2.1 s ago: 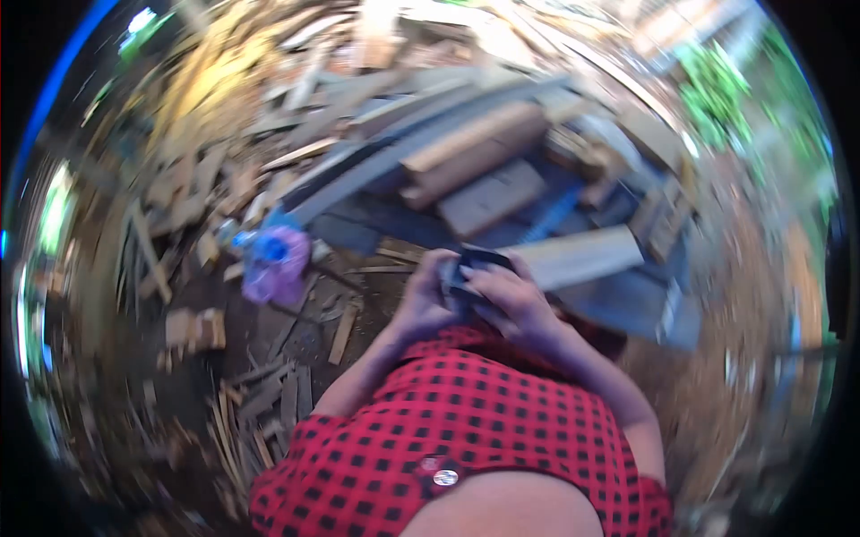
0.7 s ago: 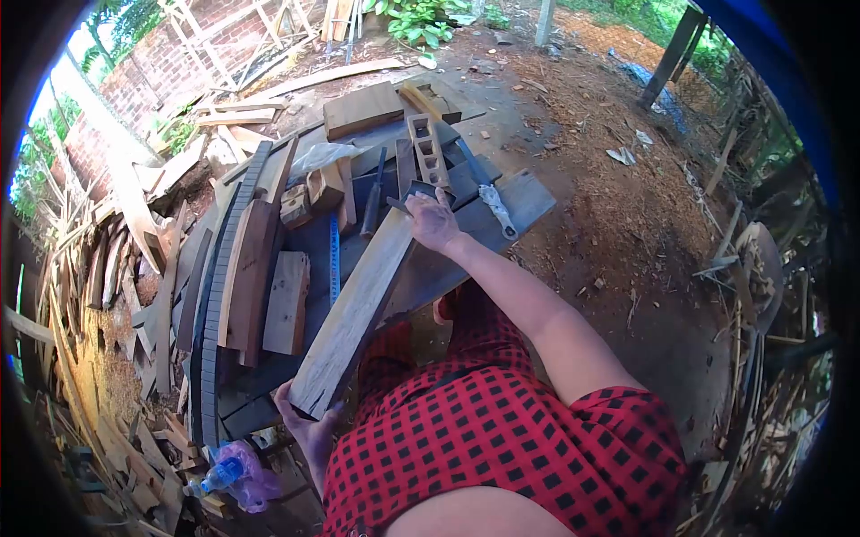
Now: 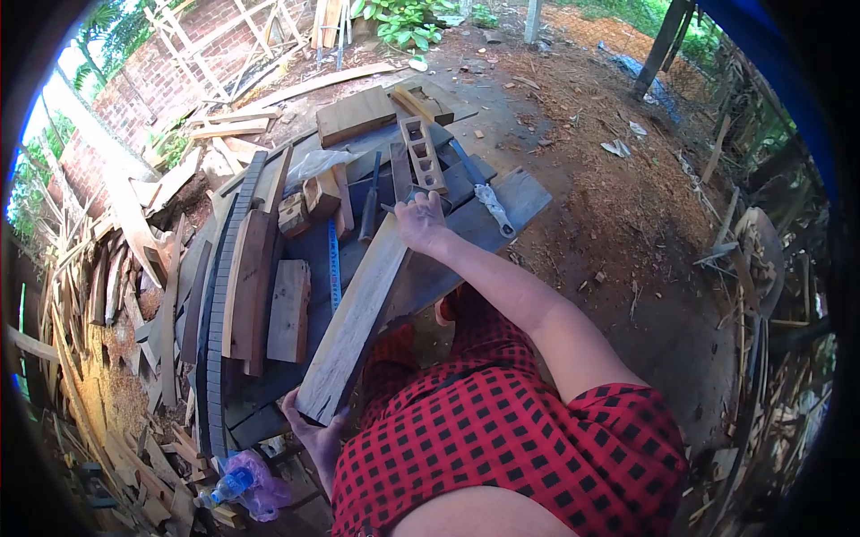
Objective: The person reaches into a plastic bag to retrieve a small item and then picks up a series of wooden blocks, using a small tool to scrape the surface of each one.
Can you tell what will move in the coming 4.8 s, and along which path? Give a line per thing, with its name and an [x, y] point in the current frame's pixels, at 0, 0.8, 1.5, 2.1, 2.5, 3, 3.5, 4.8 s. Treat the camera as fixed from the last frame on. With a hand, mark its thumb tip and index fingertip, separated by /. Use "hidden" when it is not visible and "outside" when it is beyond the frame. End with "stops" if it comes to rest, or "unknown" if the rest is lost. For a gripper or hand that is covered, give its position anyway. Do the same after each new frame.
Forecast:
dark hand-held sanding block: [407, 205] [402, 223] [404, 221] [346, 290] [311, 395] [370, 253] [378, 263] [342, 356]
long pale wooden block: [357, 314] [357, 314] [357, 316] [361, 317] [360, 312] [344, 327] [343, 332] [393, 283]
left hand: [344, 412]/[301, 388] [341, 414]/[300, 388] [341, 413]/[299, 388] [339, 413]/[297, 389] [339, 412]/[293, 390] [340, 412]/[296, 389] [343, 412]/[298, 390] [302, 363]/[338, 350]
right hand: [405, 221]/[405, 216] [406, 258]/[395, 216] [395, 242]/[394, 209] [345, 311]/[339, 276] [325, 409]/[290, 389] [366, 274]/[367, 244] [376, 278]/[366, 252] [349, 368]/[330, 334]

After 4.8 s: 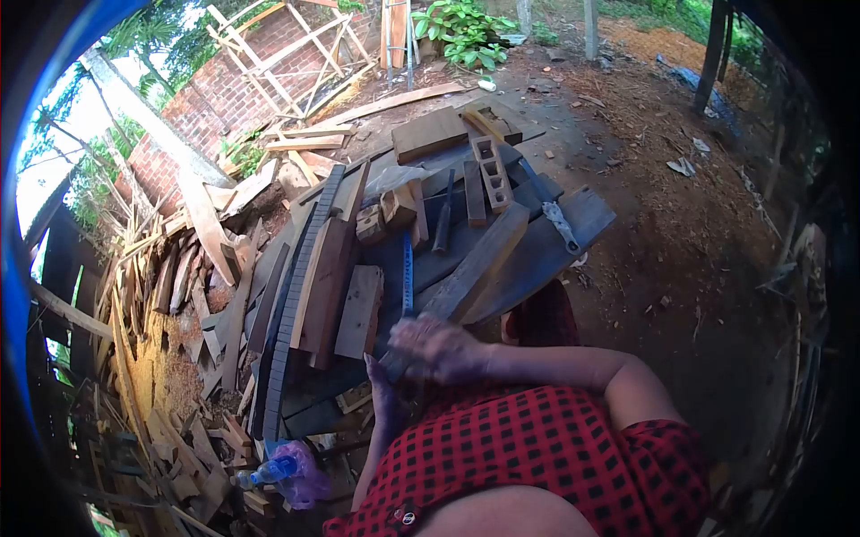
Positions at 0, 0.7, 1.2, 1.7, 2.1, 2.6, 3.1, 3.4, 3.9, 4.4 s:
dark hand-held sanding block: [407, 352] [437, 299] [513, 210] [539, 207] [512, 229] [527, 239] [500, 273] [504, 253] [540, 232] [464, 307]
long pale wooden block: [461, 289] [462, 290] [454, 300] [451, 289] [446, 314] [450, 313] [462, 319] [463, 319] [457, 321] [443, 327]
left hand: [369, 356]/[404, 348] [369, 363]/[396, 356] [373, 358]/[397, 353] [385, 360]/[362, 339] [408, 373]/[371, 339] [394, 372]/[390, 358] [400, 381]/[402, 372] [400, 379]/[404, 374] [398, 387]/[403, 377] [394, 391]/[390, 370]
right hand: [412, 363]/[398, 331] [430, 325]/[424, 297] [508, 223]/[513, 204] [535, 204]/[531, 211] [504, 235]/[511, 222] [517, 249]/[522, 239] [492, 288]/[486, 261] [495, 269]/[505, 247] [532, 244]/[536, 229] [464, 327]/[450, 299]

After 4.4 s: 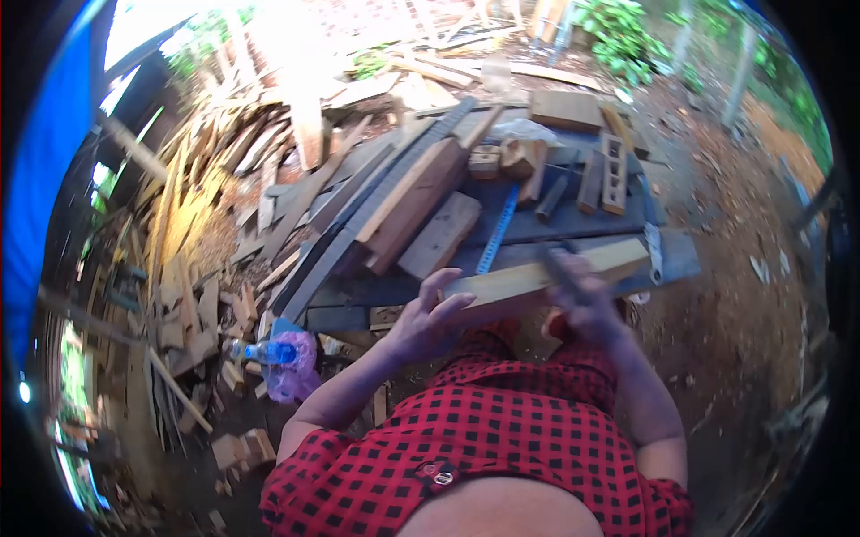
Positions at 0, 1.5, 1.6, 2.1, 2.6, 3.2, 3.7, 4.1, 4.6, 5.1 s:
dark hand-held sanding block: [562, 273] hidden hidden [458, 322] [554, 242] [578, 222] [596, 212] [455, 311] [578, 220] [526, 256]
long pale wooden block: [537, 281] [476, 293] [473, 299] [505, 285] [482, 300] [473, 300] [481, 299] [500, 290] [472, 301] [483, 299]
left hand: [455, 322]/[470, 297] [425, 309]/[418, 285] [432, 315]/[421, 288] [430, 294]/[428, 286] [428, 298]/[430, 293] [423, 296]/[432, 294] stops
right hand: [552, 291]/[552, 259] [612, 219]/[610, 210] [618, 224]/[616, 215] [458, 347]/[446, 312] [545, 266]/[541, 248] [567, 243]/[571, 238] [584, 227]/[585, 229] [458, 334]/[443, 300] [572, 240]/[579, 237] [520, 279]/[518, 251]

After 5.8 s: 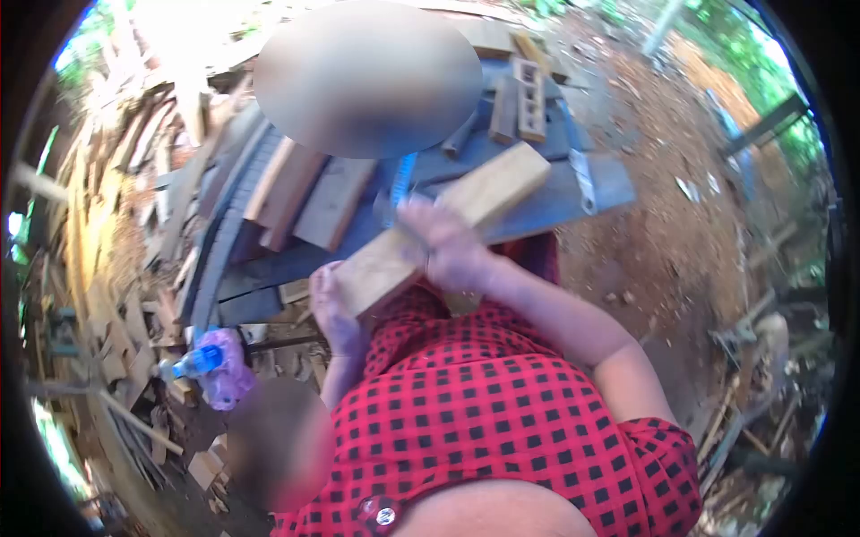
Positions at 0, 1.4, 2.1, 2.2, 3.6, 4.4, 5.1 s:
dark hand-held sanding block: [407, 231] [480, 174] [368, 281] [394, 250] [520, 142] [573, 152] [544, 169]
long pale wooden block: [443, 226] [388, 271] [408, 255] [406, 259] [435, 215] [466, 201] [447, 48]
left hand: [329, 272]/[342, 263] [331, 279]/[333, 274] [320, 277]/[333, 273] [322, 276]/[334, 273] [348, 244]/[357, 238] [359, 240]/[365, 232] [314, 102]/[318, 88]
right hand: [412, 249]/[409, 211] [479, 190]/[480, 174] [378, 295]/[359, 253] [401, 265]/[386, 228] [501, 155]/[509, 136] [563, 156]/[568, 152] [531, 181]/[546, 157]

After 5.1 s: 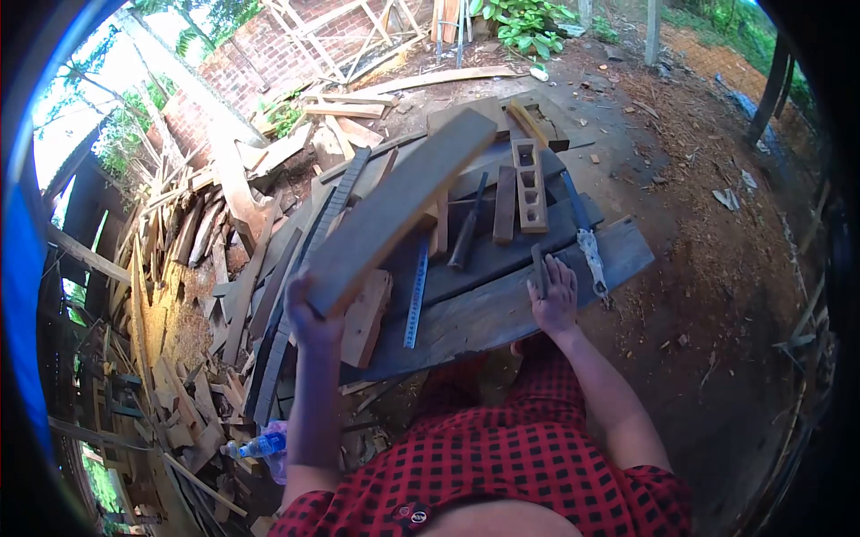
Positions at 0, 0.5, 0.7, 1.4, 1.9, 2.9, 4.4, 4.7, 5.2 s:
dark hand-held sanding block: [543, 270] [543, 268] [543, 267] [542, 268] [541, 268] [541, 272] [544, 270] [570, 251] [407, 371]
long pale wooden block: [399, 208] [440, 105] [458, 104] [465, 127] stops
reddish-brown wooden block: [325, 280] [325, 280] [325, 280] [325, 280] [325, 280] [329, 279] [319, 273] [432, 319] [457, 319]
left hand: [307, 282]/[311, 262] [377, 106]/[383, 109] [398, 104]/[403, 106] [409, 130]/[415, 140] [440, 158]/[412, 146] [319, 334]/[289, 318] [278, 341]/[270, 325] [391, 384]/[363, 346] [418, 395]/[394, 352]
right hand: [532, 284]/[543, 257] [529, 282]/[541, 254] [527, 283]/[539, 254] [525, 282]/[537, 253] [526, 281]/[537, 254] [528, 285]/[541, 258] [532, 285]/[547, 263] [557, 255]/[561, 250] [409, 381]/[406, 367]

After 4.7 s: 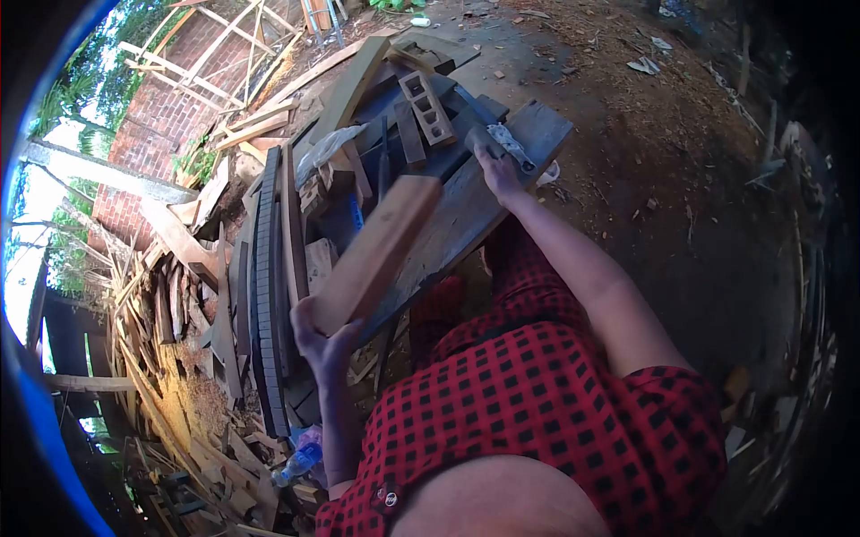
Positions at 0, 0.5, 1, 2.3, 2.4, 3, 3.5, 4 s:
dark hand-held sanding block: [482, 145] [373, 311] [425, 201] [426, 213] [386, 284] [386, 281] [455, 150] [394, 232]
reddish-brown wooden block: [376, 255] [406, 250] [398, 258] [393, 267] [402, 255] [400, 258] [397, 252] [394, 260]
left hand: [356, 323]/[320, 300] [391, 329]/[355, 300] [394, 323]/[348, 299] [385, 324]/[317, 304] [385, 323]/[319, 305] [390, 326]/[321, 306] [359, 313]/[369, 304] [333, 318]/[368, 306]
right hand: [470, 153]/[475, 149] [378, 320]/[370, 307] [412, 224]/[417, 202] [421, 230]/[418, 204] [387, 304]/[370, 277] [389, 297]/[374, 272] [443, 167]/[450, 153] [395, 247]/[380, 221]

